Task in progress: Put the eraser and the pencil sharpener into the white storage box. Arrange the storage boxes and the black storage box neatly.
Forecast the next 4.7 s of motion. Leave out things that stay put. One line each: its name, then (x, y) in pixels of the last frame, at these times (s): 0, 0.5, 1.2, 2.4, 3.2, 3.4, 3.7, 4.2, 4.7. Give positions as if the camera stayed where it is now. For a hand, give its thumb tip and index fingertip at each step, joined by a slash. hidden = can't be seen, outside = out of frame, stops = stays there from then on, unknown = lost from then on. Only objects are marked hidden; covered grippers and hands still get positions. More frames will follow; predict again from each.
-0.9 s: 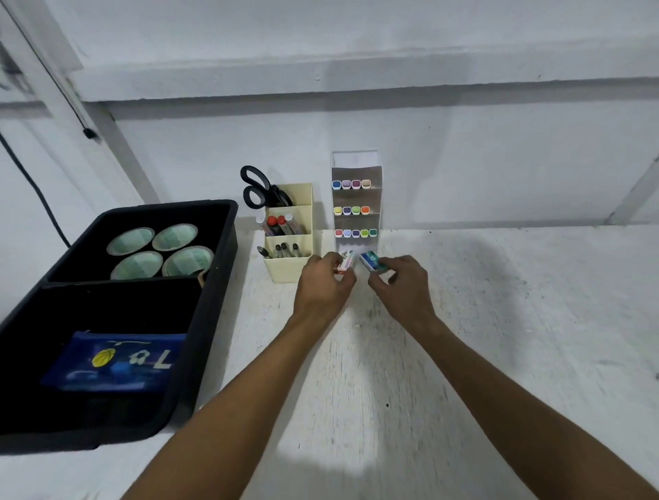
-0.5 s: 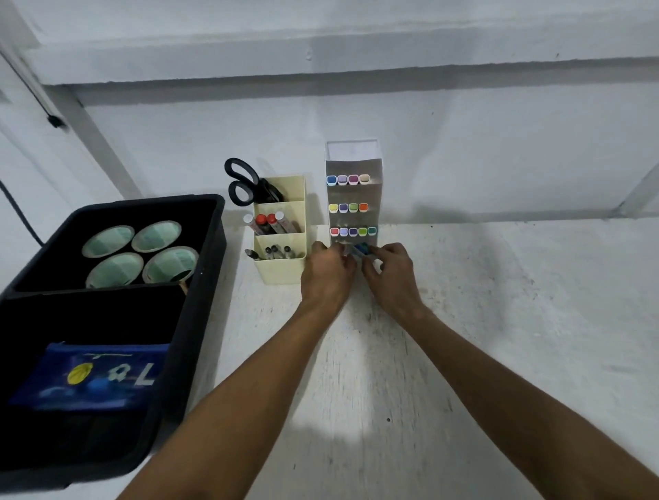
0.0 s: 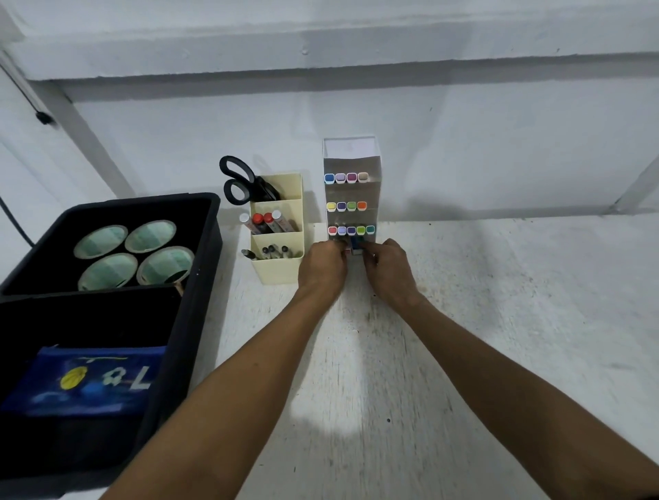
cream desk organizer with scissors and pens: (277, 230) (277, 230) (277, 230) (277, 235) (292, 232) (292, 235) (292, 238) (290, 240) (277, 250)
left hand: (339, 248)/(345, 249) (339, 253)/(344, 250) (336, 245)/(338, 244) (257, 210)/(233, 199) (275, 247)/(273, 223) (271, 251)/(272, 227) (270, 252)/(271, 228) (268, 256)/(274, 239) (175, 215)/(170, 187)
right hand: (370, 249)/(359, 239) (366, 249)/(360, 250) (368, 257)/(359, 237) (361, 201)/(373, 185) (361, 212)/(354, 200) (363, 215)/(355, 202) (365, 218)/(359, 203) (360, 219)/(362, 203) (227, 221)/(239, 181)

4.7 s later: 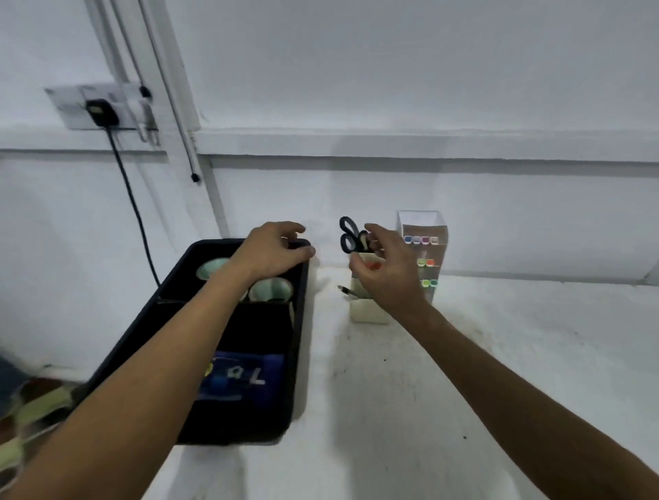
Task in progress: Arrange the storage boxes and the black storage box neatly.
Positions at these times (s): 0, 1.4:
large black storage box: (235, 330) (245, 340)
left hand: (315, 248)/(305, 230) (186, 329)/(192, 317)
right hand: (355, 254)/(364, 228) (316, 343)/(317, 306)

